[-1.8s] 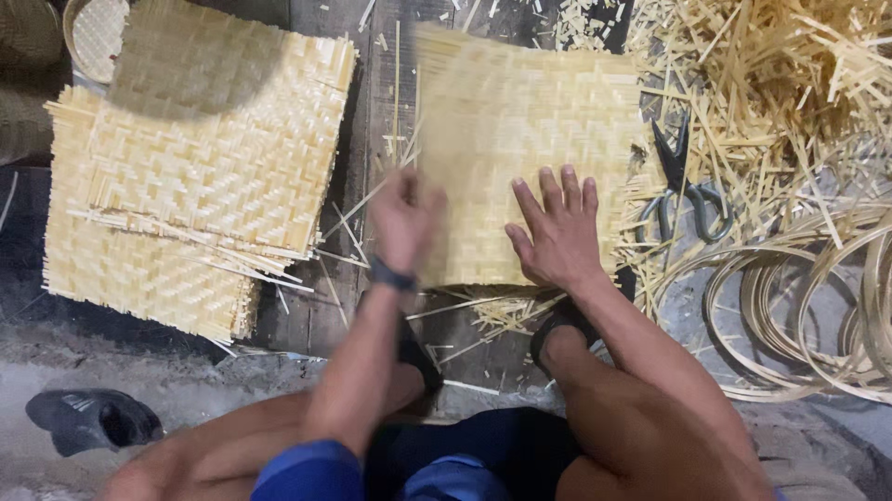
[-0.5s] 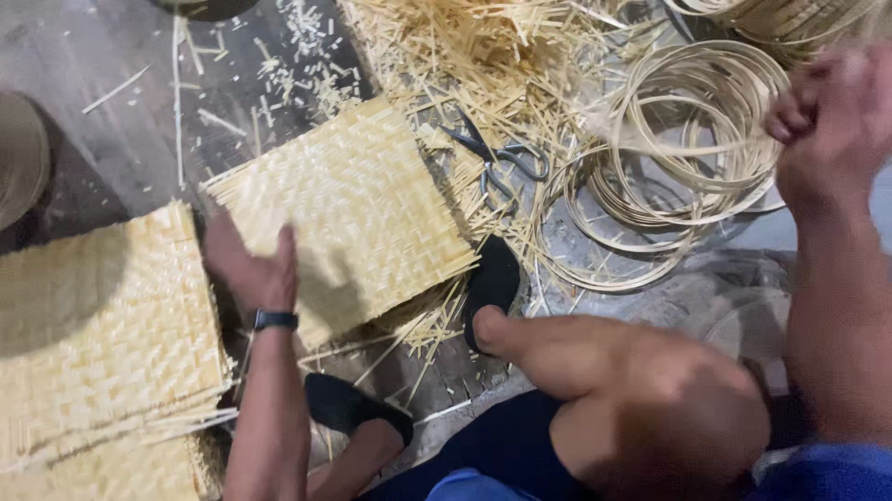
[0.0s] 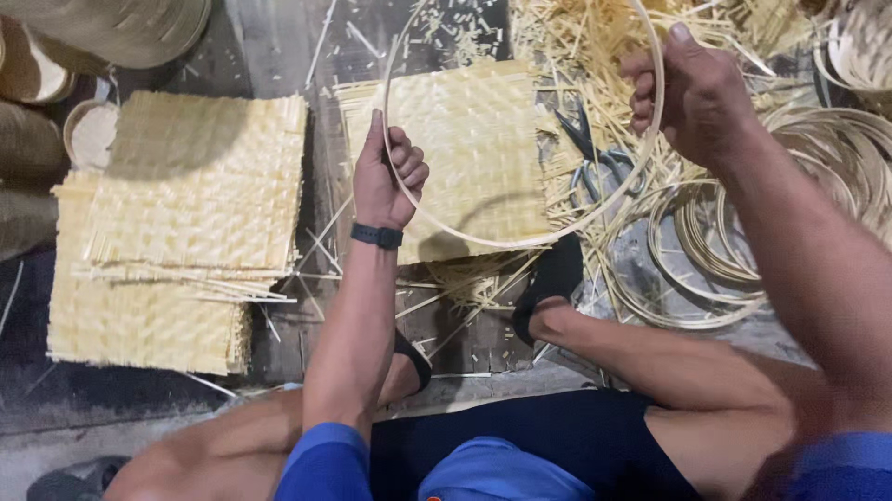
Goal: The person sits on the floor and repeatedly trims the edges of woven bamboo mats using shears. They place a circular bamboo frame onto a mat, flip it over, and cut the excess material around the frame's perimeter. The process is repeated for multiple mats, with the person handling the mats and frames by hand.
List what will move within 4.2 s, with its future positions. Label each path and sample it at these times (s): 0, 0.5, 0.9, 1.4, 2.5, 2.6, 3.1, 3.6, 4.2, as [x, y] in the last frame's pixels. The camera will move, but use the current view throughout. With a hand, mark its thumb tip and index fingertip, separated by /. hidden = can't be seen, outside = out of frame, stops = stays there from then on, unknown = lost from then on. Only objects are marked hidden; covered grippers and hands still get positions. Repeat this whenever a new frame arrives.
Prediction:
bamboo hoop: [523, 104] [450, 97] [512, 118] [476, 158] [450, 139] [440, 144] [434, 145] [435, 149] [439, 153]
left hand: [373, 116]/[398, 138] [343, 118]/[363, 152] [372, 131]/[354, 121] [345, 135]/[355, 164] [354, 153]/[353, 146] [362, 166]/[349, 151] [359, 176]/[353, 146] [363, 172]/[357, 162] [365, 180]/[360, 173]
right hand: [679, 30]/[635, 71] [600, 66]/[582, 77] [643, 60]/[603, 94] [614, 90]/[592, 124] [547, 123]/[543, 120] [532, 134]/[535, 125] [515, 148]/[518, 141] [515, 145]/[521, 141] [518, 155]/[521, 151]

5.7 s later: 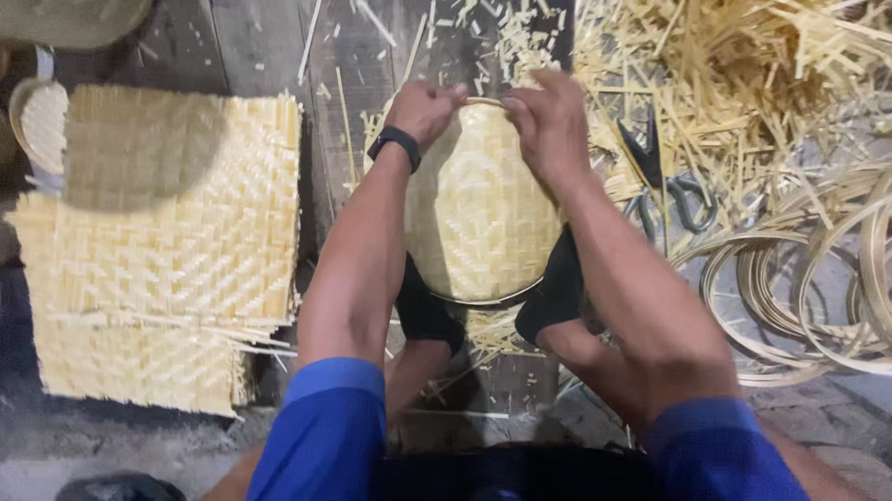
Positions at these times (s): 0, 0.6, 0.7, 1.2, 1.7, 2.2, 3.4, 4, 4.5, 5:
woven bamboo mat: [481, 199] [477, 201] [474, 201] [476, 221] [486, 224] [487, 281] [499, 233] [502, 251] [517, 251] [498, 241]
bamboo hoop: [482, 200] [479, 203] [476, 203] [479, 218] [486, 228] [487, 282] [499, 233] [502, 251] [517, 251] [498, 240]
round wooden mold: hidden hidden hidden hidden hidden hidden [496, 221] [495, 238] [506, 240] [488, 230]
metal shears: [658, 181] [658, 181] [658, 181] [658, 181] [658, 181] [658, 181] [658, 181] [658, 181] [637, 180] [660, 227]
left hand: [464, 89]/[452, 111] [452, 89]/[434, 99] [442, 87]/[418, 80] [382, 150]/[391, 173] [376, 156]/[386, 170] [358, 217]/[354, 217] [415, 215]/[379, 198] [469, 254]/[425, 213] [556, 234]/[506, 182] [535, 257]/[538, 203]
right hand: [527, 96]/[524, 103] [533, 91]/[541, 94] [485, 75]/[482, 77] [391, 132]/[452, 145] [439, 320]/[432, 280] [626, 289]/[652, 282] [574, 211]/[592, 182] [524, 237]/[547, 186] [636, 231]/[663, 206] [616, 263]/[617, 266]

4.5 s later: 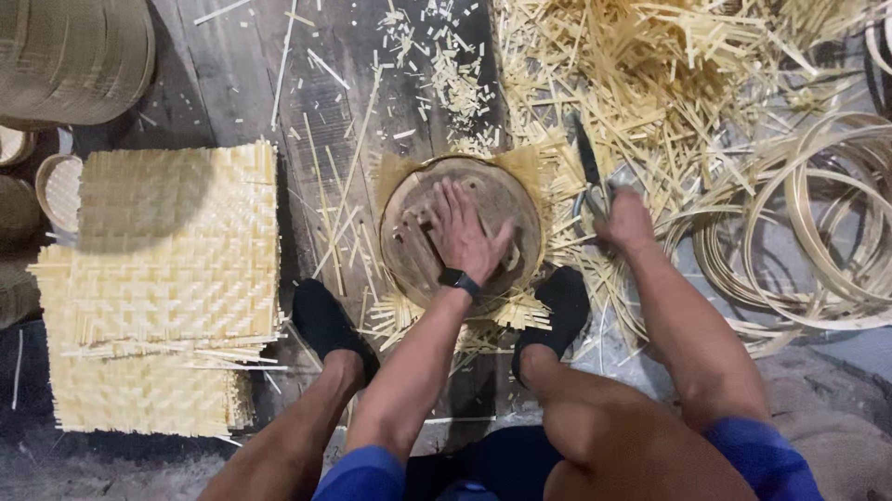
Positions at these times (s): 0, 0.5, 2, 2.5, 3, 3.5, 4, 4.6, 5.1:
woven bamboo mat: [461, 234] [443, 227] [446, 232] [440, 228] [446, 229] [446, 235] [442, 236] [445, 237] [446, 229]
bamboo hoop: [461, 234] [443, 227] [446, 230] [440, 226] [448, 229] stops
round wooden mold: [461, 232] [444, 225] [445, 227] [439, 227] [446, 232] [445, 235] [439, 237] [444, 239] [444, 232]
metal shears: [591, 174] [594, 200] [524, 178] [521, 181] [538, 182] [533, 185] [526, 189] [518, 189] [531, 191]
left hand: [506, 221]/[452, 181] [493, 247]/[481, 194] [461, 281]/[493, 239] [491, 268]/[459, 215] [463, 280]/[467, 232] [480, 256]/[442, 208] [485, 259]/[445, 202] [470, 287]/[471, 219] [462, 290]/[469, 231]
right hand: [597, 219]/[618, 193] [556, 236]/[560, 241] [542, 194]/[561, 181] [540, 195]/[558, 198] [555, 194]/[568, 176] [550, 202]/[567, 193] [544, 206]/[562, 188] [541, 191]/[552, 182] [551, 199]/[558, 184]

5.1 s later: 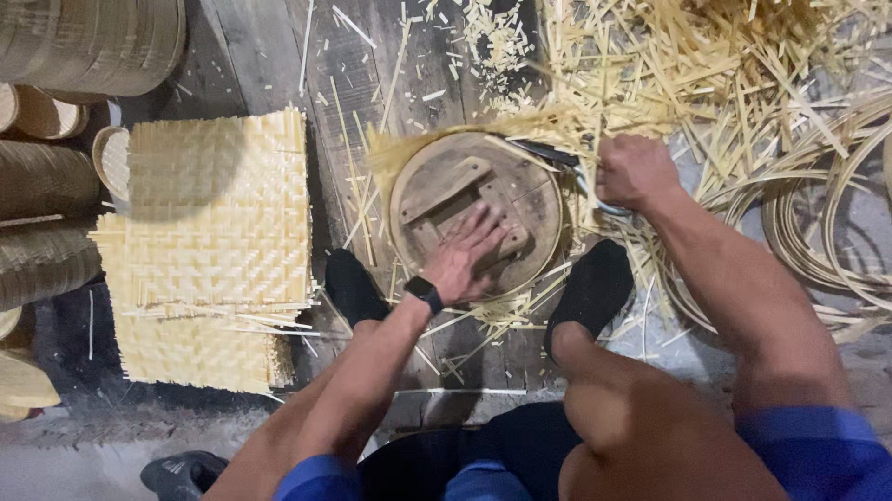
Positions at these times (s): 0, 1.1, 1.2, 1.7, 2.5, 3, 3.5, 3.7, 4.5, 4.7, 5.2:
metal shears: [574, 163] [577, 175] [567, 168] [569, 166] [542, 151] [546, 153] [549, 148] [580, 151] [681, 95] [664, 121] [664, 121]
left hand: [494, 273]/[501, 211] [532, 224]/[476, 190] [532, 229]/[477, 192] [522, 249]/[487, 196] [508, 279]/[505, 213] [487, 286]/[509, 227] [535, 235]/[486, 179] [525, 254]/[493, 186] [510, 214]/[509, 189] [502, 143]/[497, 123] [503, 139]/[498, 131]
right hand: [595, 173]/[604, 155] [581, 185]/[610, 171] [580, 178]/[604, 166] [589, 173]/[595, 154] [574, 159]/[600, 151] [573, 165]/[597, 139] [571, 161]/[591, 138] [609, 165]/[617, 147] [656, 150]/[710, 118] [604, 183]/[623, 160] [550, 203]/[556, 205]

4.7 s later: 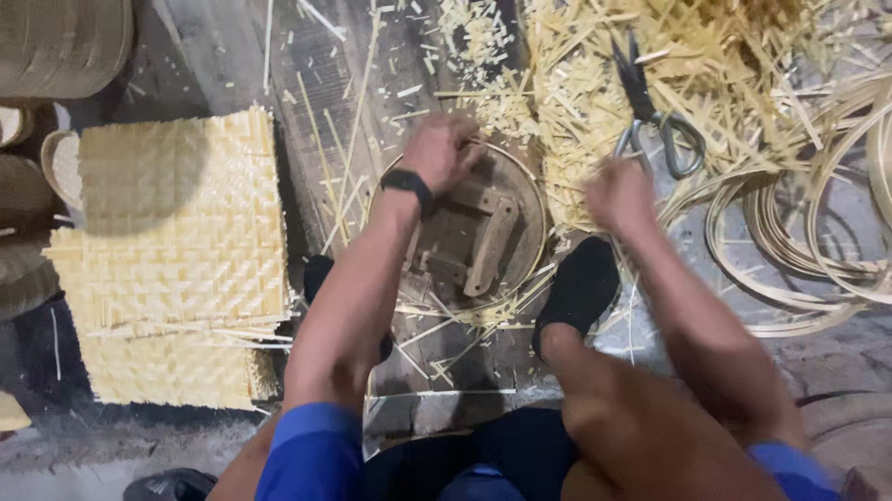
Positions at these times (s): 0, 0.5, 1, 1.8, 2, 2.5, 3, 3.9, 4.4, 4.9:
woven bamboo mat: [464, 223] [471, 223] [452, 222] [460, 200] [459, 207] [450, 184] [413, 47] hidden hidden hidden
bamboo hoop: [464, 223] [471, 223] [452, 222] [460, 200] [459, 207] [458, 189] [413, 47] hidden hidden hidden
round wooden mold: [464, 224] [482, 216] [446, 229] [453, 220] [447, 241] [442, 332] [668, 348] [422, 287] [407, 292] [407, 292]
woven bamboo mat: [181, 218] [181, 218] [181, 218] [181, 218] [181, 218] [181, 218] [181, 218] [181, 218] [195, 245] [335, 167]
left hand: [482, 146]/[477, 125] [484, 141]/[479, 131] [381, 180]/[375, 180] [434, 280]/[429, 283] [424, 270]/[417, 269] [385, 261]/[376, 237] [348, 126]/[356, 124] [364, 232]/[342, 221] [287, 263]/[264, 265] [371, 286]/[376, 279]
right hand: [588, 184]/[607, 160] [533, 206]/[540, 207] [534, 235]/[540, 231] [545, 220]/[553, 218] [534, 223]/[551, 201] [503, 225]/[501, 204] [730, 292]/[690, 231] [554, 236]/[538, 224] [561, 238]/[550, 238] [580, 205]/[557, 208]

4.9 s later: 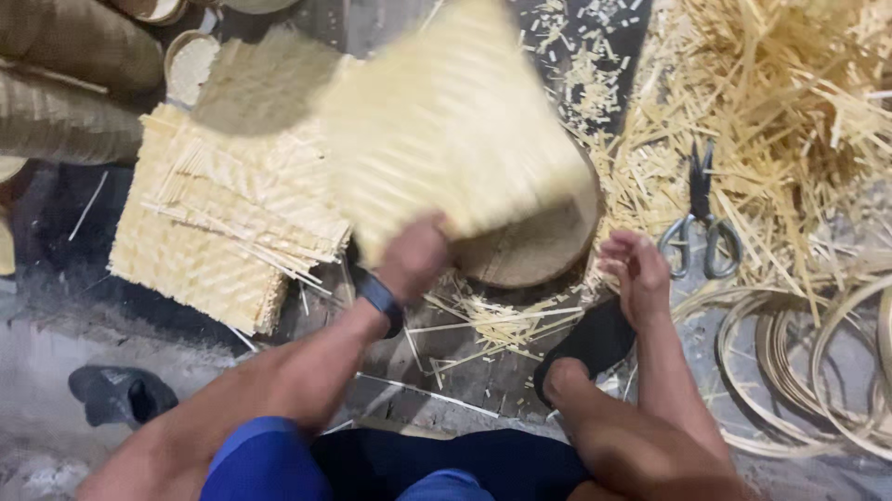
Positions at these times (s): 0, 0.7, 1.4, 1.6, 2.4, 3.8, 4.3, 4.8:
woven bamboo mat: [446, 128] [530, 194] [567, 182] [536, 186] [521, 176] [528, 208] stops
bamboo hoop: hidden hidden hidden hidden outside [795, 194] [583, 241] [582, 182]
left hand: [429, 239]/[435, 236] [445, 201]/[429, 201] [490, 235]/[485, 228] [449, 195]/[428, 191] [452, 183]/[430, 173] [514, 153]/[541, 141] [461, 167]/[463, 199] [432, 172]/[447, 204]
right hand: [640, 240]/[616, 238] [582, 239]/[611, 213] [520, 245]/[527, 203] [520, 244]/[527, 201] [845, 371]/[860, 371] outside [760, 169]/[742, 219] [769, 185]/[716, 218]

